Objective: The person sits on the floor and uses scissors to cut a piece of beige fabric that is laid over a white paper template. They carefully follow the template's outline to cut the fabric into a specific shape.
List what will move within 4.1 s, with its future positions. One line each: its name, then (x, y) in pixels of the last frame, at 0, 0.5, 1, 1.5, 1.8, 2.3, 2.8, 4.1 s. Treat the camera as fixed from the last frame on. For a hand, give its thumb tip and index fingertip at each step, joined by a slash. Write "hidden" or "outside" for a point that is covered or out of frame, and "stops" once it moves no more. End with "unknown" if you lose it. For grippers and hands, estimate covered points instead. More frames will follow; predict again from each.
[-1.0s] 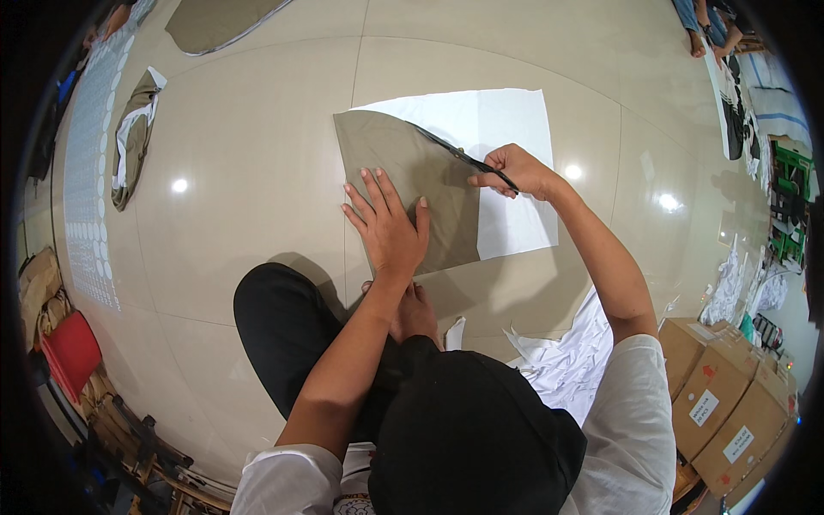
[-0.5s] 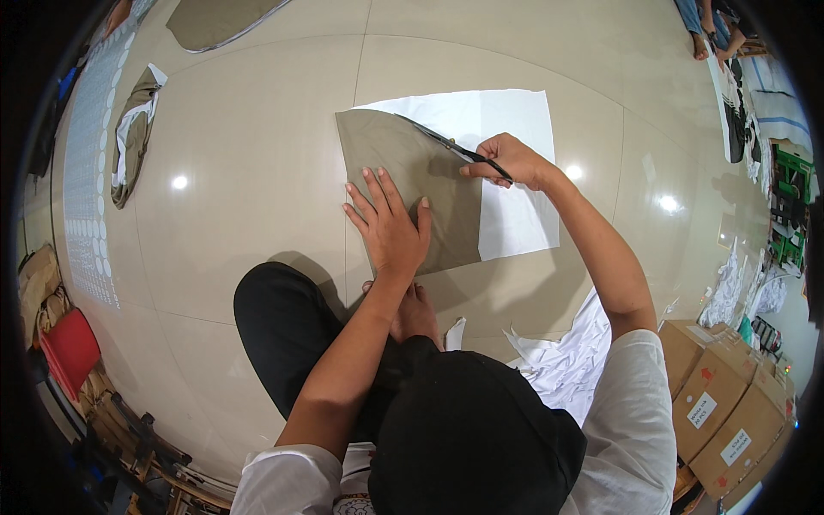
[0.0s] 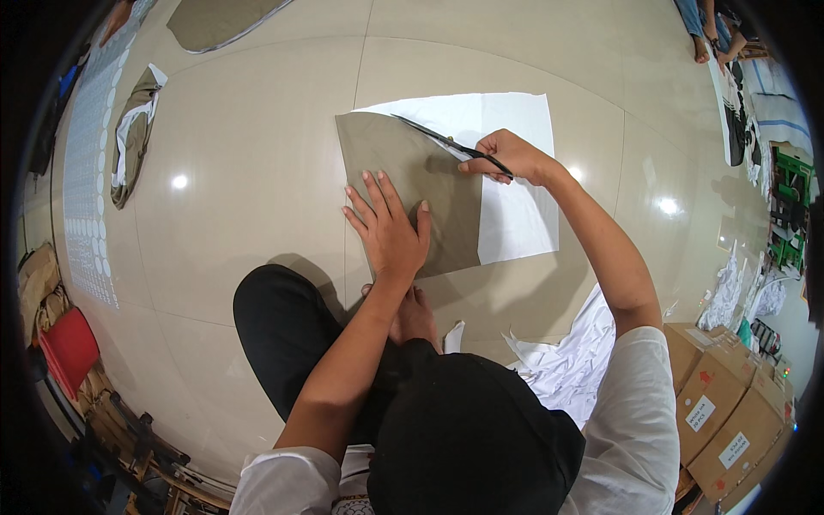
black tailor scissors: (453, 144) (446, 137) (439, 130) (433, 125) (433, 122) (424, 118) (420, 117) (534, 144)
right hand: (464, 171)/(493, 170) (458, 163)/(489, 159) (453, 155)/(482, 149) (452, 150)/(478, 141) (451, 147)/(478, 139) (441, 142)/(466, 134) (441, 142)/(464, 132) (522, 171)/(546, 174)

